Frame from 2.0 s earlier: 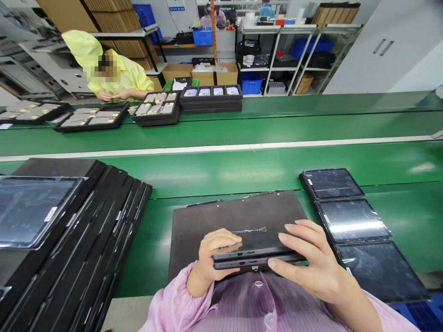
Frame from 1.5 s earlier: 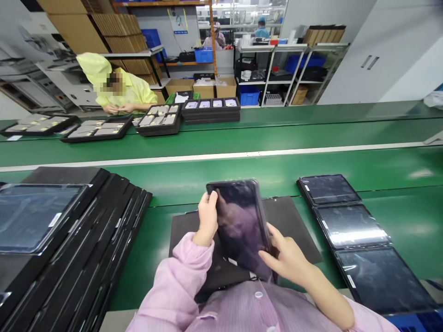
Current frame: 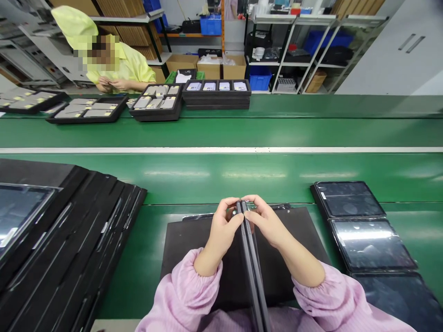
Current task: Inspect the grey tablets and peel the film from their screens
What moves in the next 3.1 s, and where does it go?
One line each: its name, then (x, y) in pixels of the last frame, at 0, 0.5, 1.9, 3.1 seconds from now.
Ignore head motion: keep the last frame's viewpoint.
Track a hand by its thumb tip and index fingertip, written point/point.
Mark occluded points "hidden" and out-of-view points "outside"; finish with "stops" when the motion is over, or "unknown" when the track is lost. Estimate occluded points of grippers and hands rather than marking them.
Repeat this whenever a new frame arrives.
grey tablet: (255, 263) (256, 272) (286, 322) (304, 309)
grey tablet: (248, 263) (250, 272) (276, 321) (292, 307)
left hand: (242, 216)/(239, 204) (245, 223)/(239, 201) (252, 220)/(260, 202) (283, 287)/(272, 214)
right hand: (244, 215)/(241, 203) (245, 226)/(241, 203) (283, 234)/(261, 200) (307, 275)/(296, 224)

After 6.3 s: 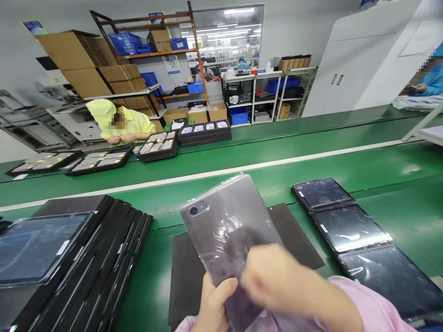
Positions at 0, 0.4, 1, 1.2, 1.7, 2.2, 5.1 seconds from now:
grey tablet: (232, 244) (242, 248) (286, 233) (284, 231) (280, 244) stops
grey tablet: hidden hidden (192, 251) (196, 251) (225, 246) hidden (214, 264)
left hand: (237, 279)/(230, 261) (236, 285)/(233, 265) (197, 263)/(191, 254) (196, 269)/(193, 256) (214, 276)/(214, 261) unknown

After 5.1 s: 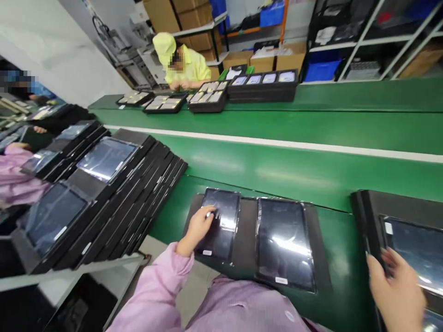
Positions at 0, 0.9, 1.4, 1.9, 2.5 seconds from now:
clear screen film: (218, 224) (195, 260) (216, 224) (225, 204) (218, 221)
left hand: (214, 216)/(220, 211) (197, 229)/(199, 229) (208, 204)/(204, 186) (208, 200)/(202, 185) (269, 278)/(271, 265)

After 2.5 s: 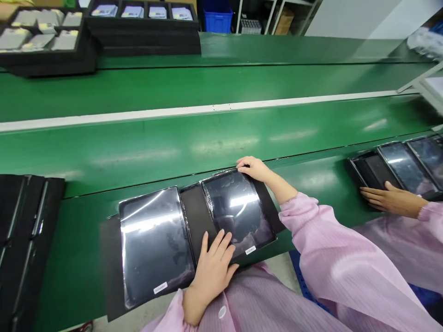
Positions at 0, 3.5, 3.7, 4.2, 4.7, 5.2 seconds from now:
pair of grey tablets: hidden (166, 281) (146, 299) (134, 279) (137, 283) (130, 305)
left hand: (239, 262)/(237, 249) outside/(138, 277) outside/(123, 288) outside/(108, 286) outside/(107, 292) outside/(99, 303)
right hand: (239, 168)/(236, 169) (168, 278)/(166, 239) (178, 305)/(174, 264) (165, 286)/(166, 250) (169, 289)/(166, 254) (170, 314)/(166, 267)

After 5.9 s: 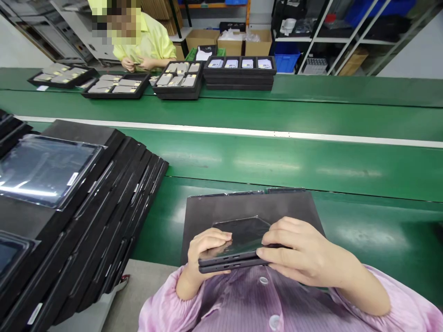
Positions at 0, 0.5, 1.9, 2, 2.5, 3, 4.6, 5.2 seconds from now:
pair of grey tablets: (241, 246) (240, 254) (241, 225) (251, 236) (252, 230) (251, 217) (254, 234) (269, 250)
left hand: (232, 279)/(228, 245) (237, 288)/(232, 251) (219, 212)/(218, 209) (222, 189)/(227, 190) (245, 187)/(243, 177) (246, 188)/(245, 178) (246, 226)/(243, 201) (254, 182)/(264, 181)
right hand: (271, 259)/(257, 257) (265, 274)/(242, 246) (261, 241)/(256, 228) (260, 238)/(258, 219) (251, 196)/(248, 187) (247, 188)/(246, 180) (258, 224)/(256, 201) unknown

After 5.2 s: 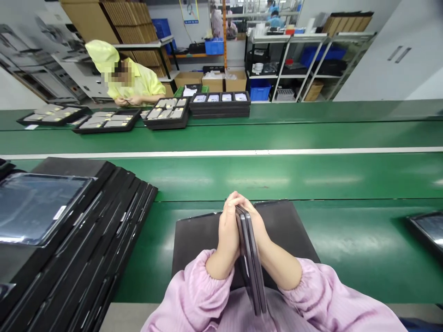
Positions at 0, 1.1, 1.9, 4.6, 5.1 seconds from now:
pair of grey tablets: (251, 260) (242, 212) (289, 290) (258, 257) (248, 272)
left hand: (233, 198)/(243, 197) (233, 214)/(233, 193) (268, 250)/(254, 202) (254, 319)/(249, 283) (234, 312)/(233, 279)

